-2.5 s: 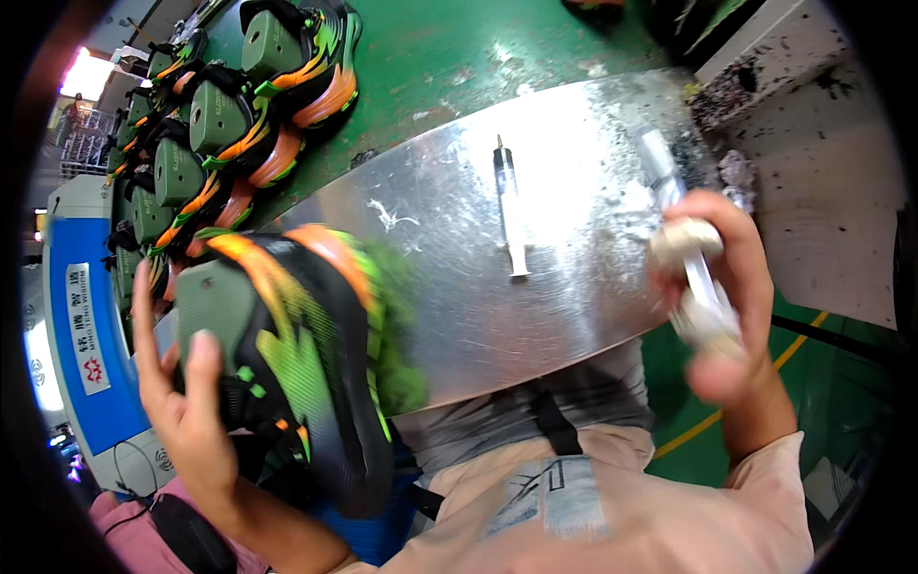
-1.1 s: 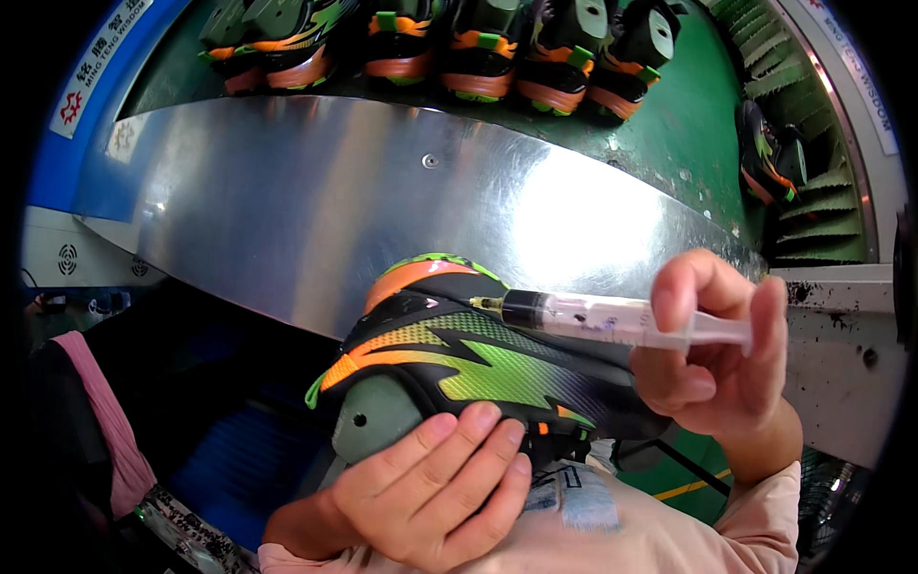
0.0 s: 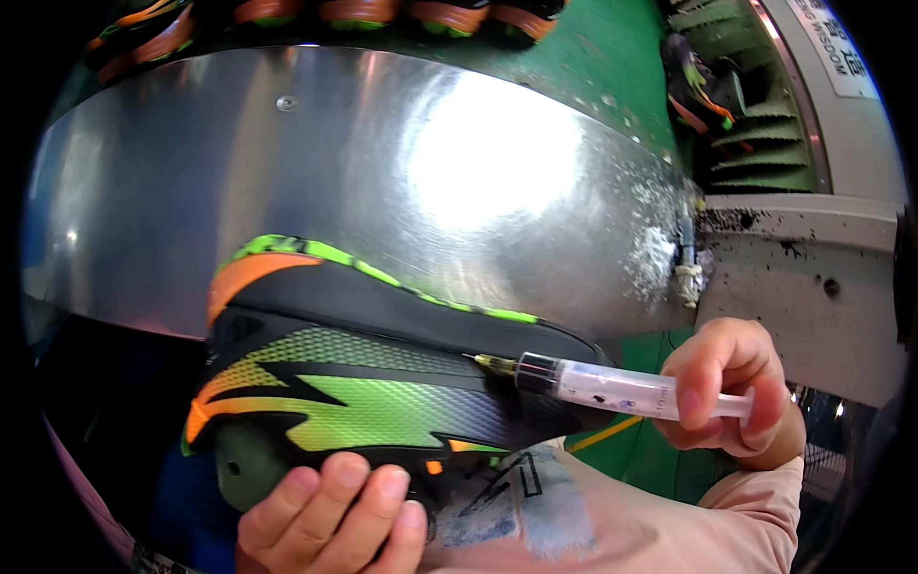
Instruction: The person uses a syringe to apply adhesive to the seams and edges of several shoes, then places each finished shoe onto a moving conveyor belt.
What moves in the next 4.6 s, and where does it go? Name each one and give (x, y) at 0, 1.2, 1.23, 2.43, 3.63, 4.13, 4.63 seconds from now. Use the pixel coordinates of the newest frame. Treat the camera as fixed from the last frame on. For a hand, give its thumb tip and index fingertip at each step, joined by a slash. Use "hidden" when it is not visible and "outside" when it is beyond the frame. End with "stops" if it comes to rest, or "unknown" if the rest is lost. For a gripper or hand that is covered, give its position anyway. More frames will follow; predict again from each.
black-tipped syringe: (610, 387) (719, 275) (721, 278) (705, 329) (735, 262) (721, 266) (703, 276)
black, green and orange sneaker: (387, 373) (503, 282) (498, 290) (582, 308) (660, 48) (669, 46) (669, 46)
black, green and orange sneaker: (528, 19) (528, 19) (528, 19) (528, 19) (528, 19) (540, 63) (421, 306)
left hand: (390, 515)/(394, 507) (395, 395)/(461, 207) (401, 412)/(445, 223) (613, 377)/(618, 337) (674, 37)/outside (558, 41)/outside (420, 403)/(436, 373)
right hand: (798, 398)/(657, 402) (731, 324)/(658, 320) (731, 324)/(659, 320) (693, 417)/(645, 371) (714, 348)/(685, 308) (687, 291)/(682, 265) (699, 284)/(684, 269)

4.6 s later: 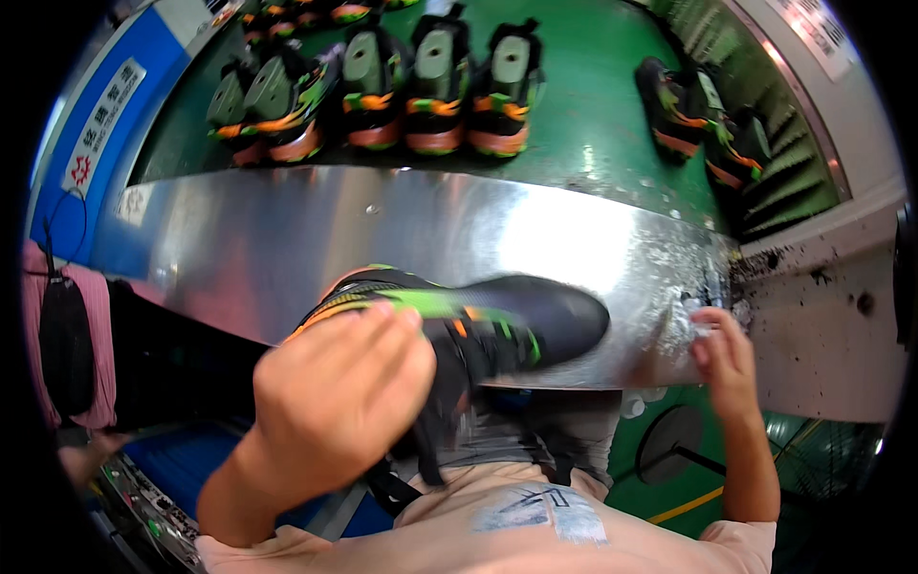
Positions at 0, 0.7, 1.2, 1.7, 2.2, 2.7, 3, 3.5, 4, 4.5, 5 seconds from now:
black-tipped syringe: (699, 319) (420, 288) (399, 309) (516, 370) (608, 406) (655, 359) (652, 333) (665, 317) (651, 352) (636, 381) (688, 327)
black, green and orange sneaker: (452, 344) (452, 383) (445, 387) (441, 401) (437, 403) (411, 376) (366, 348) (406, 351) (439, 345) (446, 341) (384, 317)
left hand: (412, 372)/(416, 347) (395, 434)/(396, 421) (391, 442)/(393, 429) (378, 459)/(383, 453) (371, 444)/(369, 431) (368, 350)/(382, 323) (352, 345)/(374, 248) (495, 397)/(467, 311) (561, 395)/(525, 335) (549, 399)/(507, 336) (458, 312)/(425, 251)
right hand: (707, 329)/(694, 318) (449, 177)/(399, 277) (391, 240)/(404, 311) (629, 345)/(544, 381) (730, 438)/(653, 439) (758, 364)/(676, 371) (725, 338)/(652, 346) (715, 350)/(657, 337) (681, 402)/(639, 371) (647, 471)/(613, 421) (646, 409)/(666, 359)

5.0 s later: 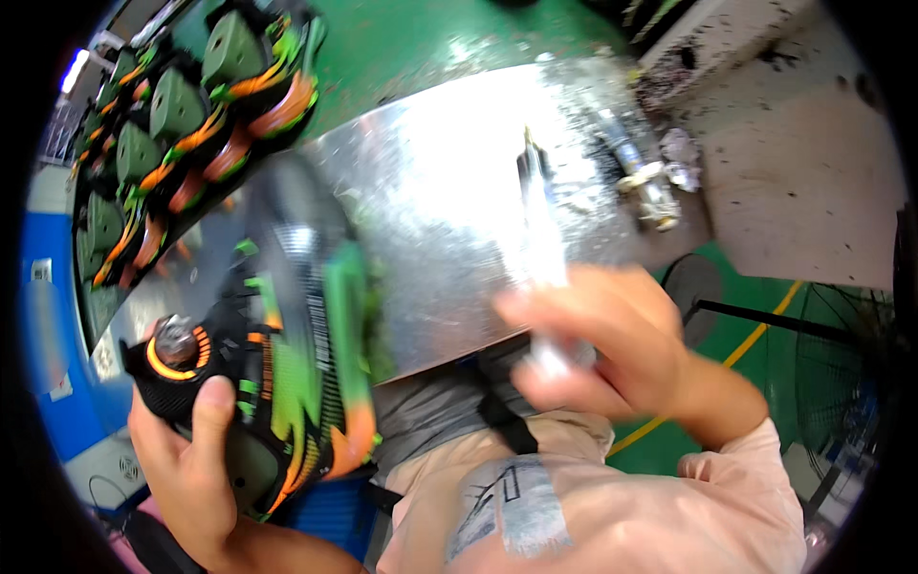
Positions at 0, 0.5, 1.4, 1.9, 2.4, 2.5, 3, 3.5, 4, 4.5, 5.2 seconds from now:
black-tipped syringe: (541, 230) (518, 212) stops
tape-wrapped syringe: (634, 169) (637, 175) (325, 306) (282, 349) (462, 425) (493, 432) (350, 452) (264, 444) (256, 478) (526, 457) (605, 340)
black, green and orange sneaker: (287, 344) (301, 331) (310, 347) (309, 353) (326, 377) (329, 378) (326, 374) (314, 368) (308, 365) (322, 379) (361, 311)
left hand: (210, 376)/(179, 328) (263, 380)/(287, 321) (334, 480)/(335, 443) (336, 487)/(340, 453) (347, 497)/(357, 475) (349, 497)/(362, 474) (347, 489)/(358, 473) (336, 495)/(345, 466) (331, 494)/(341, 467) (323, 487)/(340, 452) (325, 338)/(292, 171)
right hand: (510, 392)/(509, 307) (653, 256)/(621, 179) unknown

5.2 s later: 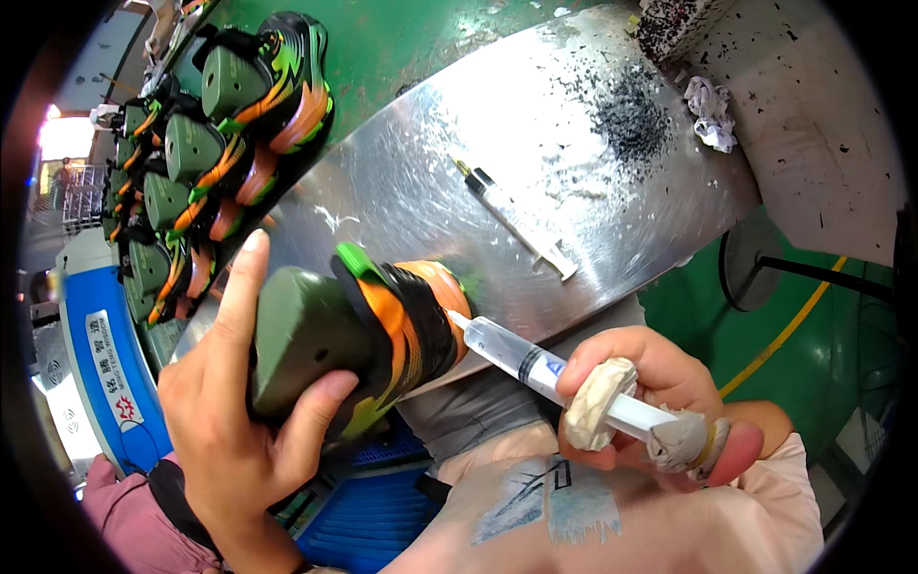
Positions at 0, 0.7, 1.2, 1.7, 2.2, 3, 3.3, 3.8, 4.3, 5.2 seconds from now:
tape-wrapped syringe: (581, 392) (739, 202) (705, 170) (676, 144) (645, 109) (643, 212) (664, 165) (454, 243) (243, 356) (256, 413)
black, green and orange sneaker: (359, 344) outside outside outside outside hidden hidden hidden hidden hidden
black, green and orange sneaker: (270, 86) (270, 86) (277, 70) (276, 251) (317, 249) (295, 239) (320, 306) (385, 355) (384, 349) (375, 356)
black, green and orange sneaker: (212, 151) (212, 151) (212, 151) (212, 151) (227, 157) outside stops
right hand: (768, 412)/(520, 378) (875, 307)/(697, 179) (823, 267)/(697, 168) (747, 188)/(655, 102) (745, 125)/(637, 64) (655, 314)/(631, 190) (716, 201)/(646, 144) unknown

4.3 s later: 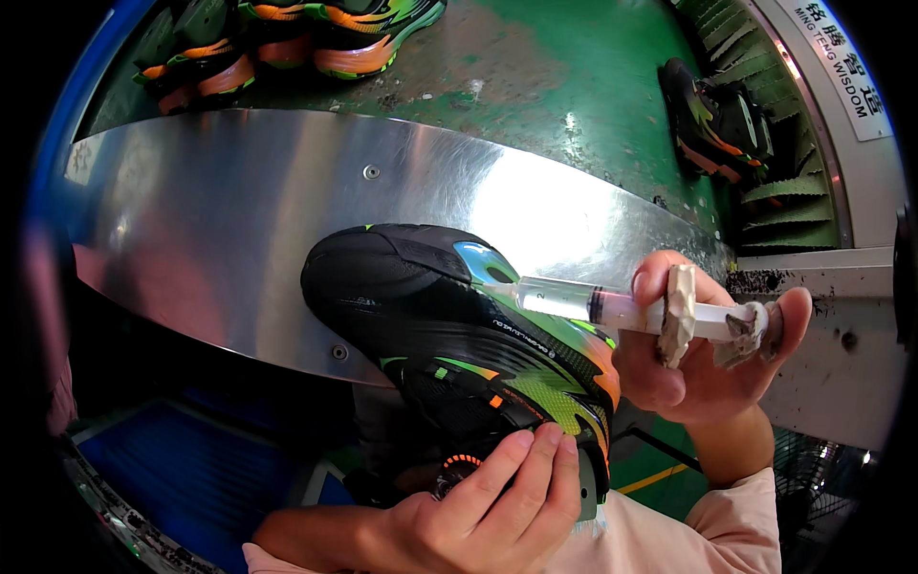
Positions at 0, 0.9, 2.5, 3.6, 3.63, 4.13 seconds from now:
tape-wrapped syringe: (645, 313) (645, 378) (678, 422) (693, 465) (695, 461) (703, 421)
black, green and orange sneaker: (466, 344) (456, 346) (455, 350) (457, 353) (450, 352) (436, 372)
left hand: (551, 479)/(553, 452) (547, 496)/(546, 466) (521, 509)/(531, 482) (543, 511)/(536, 475) (540, 504)/(536, 474) (555, 469)/(565, 445)
right hand: (825, 273)/(623, 289) (817, 421)/(644, 362) unknown

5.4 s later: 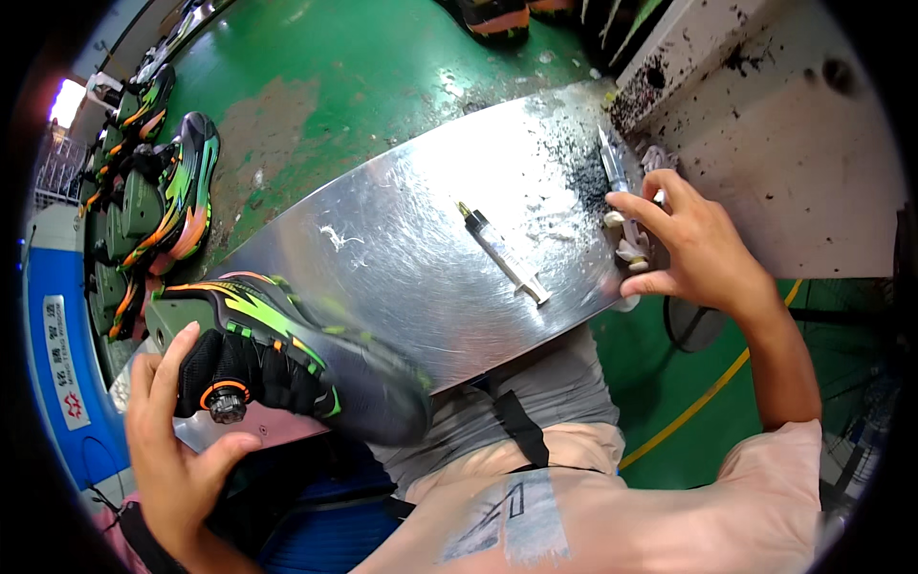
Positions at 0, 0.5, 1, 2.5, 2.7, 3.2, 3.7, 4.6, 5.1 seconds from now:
black-tipped syringe: (503, 255) (552, 286) (280, 357) (296, 452) (324, 470) (454, 430) (527, 307) (564, 271) (548, 328)
black, green and orange sneaker: (287, 359) (304, 402) (291, 428) (322, 428) (320, 427) (327, 417) (345, 360) (380, 354) (400, 354)
left hand: (233, 426)/(192, 328) (270, 447)/(243, 412) (306, 477)/(308, 464) (319, 500)/(311, 486) (306, 495)/(298, 480) (285, 471)/(266, 444) (279, 428)/(229, 336) (354, 449)/(285, 392) (384, 447)/(308, 405)
right hand: (635, 279)/(619, 202) (570, 332)/(555, 294) (154, 277)/(246, 366) (313, 537)/(386, 477) outside/(426, 505) (675, 497)/(567, 457) (670, 317)/(566, 338) (641, 329)/(564, 318) (594, 416)/(545, 376)

